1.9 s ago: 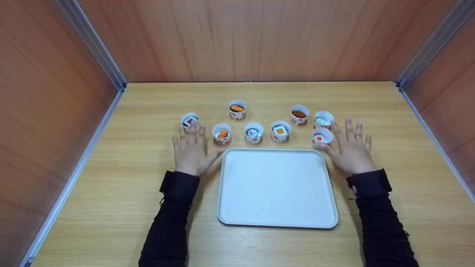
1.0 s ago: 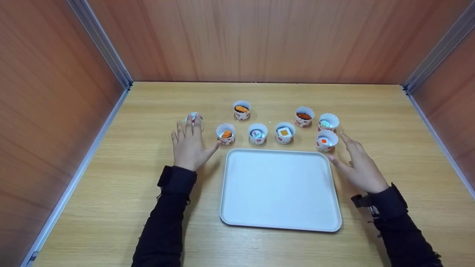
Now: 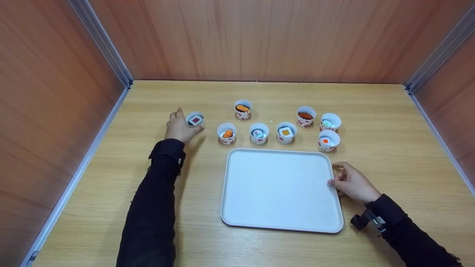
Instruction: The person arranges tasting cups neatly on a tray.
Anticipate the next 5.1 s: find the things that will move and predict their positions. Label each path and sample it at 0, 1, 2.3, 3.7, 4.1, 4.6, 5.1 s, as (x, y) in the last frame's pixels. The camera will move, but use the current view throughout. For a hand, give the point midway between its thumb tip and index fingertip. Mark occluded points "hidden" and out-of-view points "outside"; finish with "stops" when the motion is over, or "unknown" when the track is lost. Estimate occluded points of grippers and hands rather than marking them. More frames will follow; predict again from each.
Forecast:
paper cup with red-centered square sushi: (195, 121) (197, 121) (207, 121) (246, 160) stops
left hand: (187, 117) (194, 120) (205, 122) (243, 157) (238, 139) (229, 124) (227, 127)
right hand: (327, 173) (327, 184) stops

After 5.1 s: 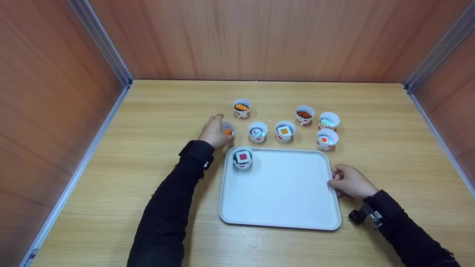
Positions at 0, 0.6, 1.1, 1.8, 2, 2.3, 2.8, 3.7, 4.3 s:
paper cup with small orange-topped sushi: (227, 132) (227, 132) (232, 129) (263, 145) (269, 151) (273, 157) (273, 158) stops
left hand: (225, 126) (225, 130) (230, 126) (262, 144) (267, 150) (270, 156) (271, 158) (274, 145) (257, 124)

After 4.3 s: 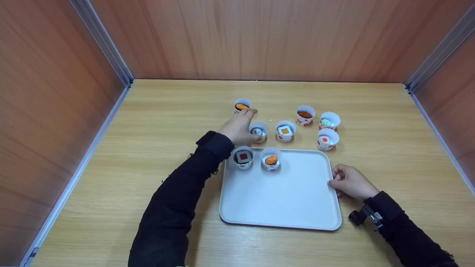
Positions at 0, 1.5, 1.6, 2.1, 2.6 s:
paper cup with pink and white sushi: (258, 132) (254, 129) (254, 128) (259, 129) (270, 135)
left hand: (257, 124) (253, 128) (253, 127) (257, 128) (269, 136)
right hand: (326, 181) (326, 181) (325, 181) (325, 166) (310, 151)

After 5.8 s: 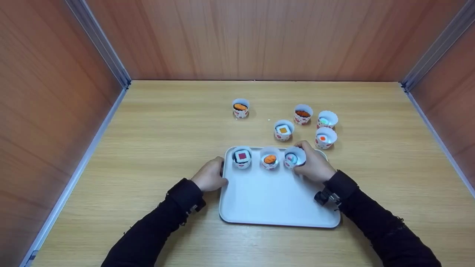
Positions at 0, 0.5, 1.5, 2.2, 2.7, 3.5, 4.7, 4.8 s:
left hand: (222, 173) (222, 172) (222, 170) (218, 144) (233, 116) (243, 109) (238, 114) (238, 116)
right hand: (292, 158) (304, 156) (325, 174) stops

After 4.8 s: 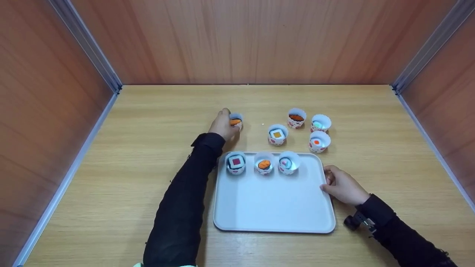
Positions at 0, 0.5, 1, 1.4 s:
paper cup with long orange sushi in seaweed: (235, 122) (228, 126) (227, 128) (242, 136)
left hand: (231, 120) (226, 126) (225, 127) (238, 137)
right hand: (319, 178) (319, 178) (320, 169) (310, 157)

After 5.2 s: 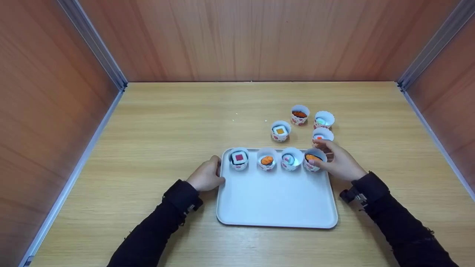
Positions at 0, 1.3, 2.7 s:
paper cup with orange-dotted white sushi: (323, 136) (321, 137) (290, 145)
right hand: (309, 151) (319, 136) (285, 145)

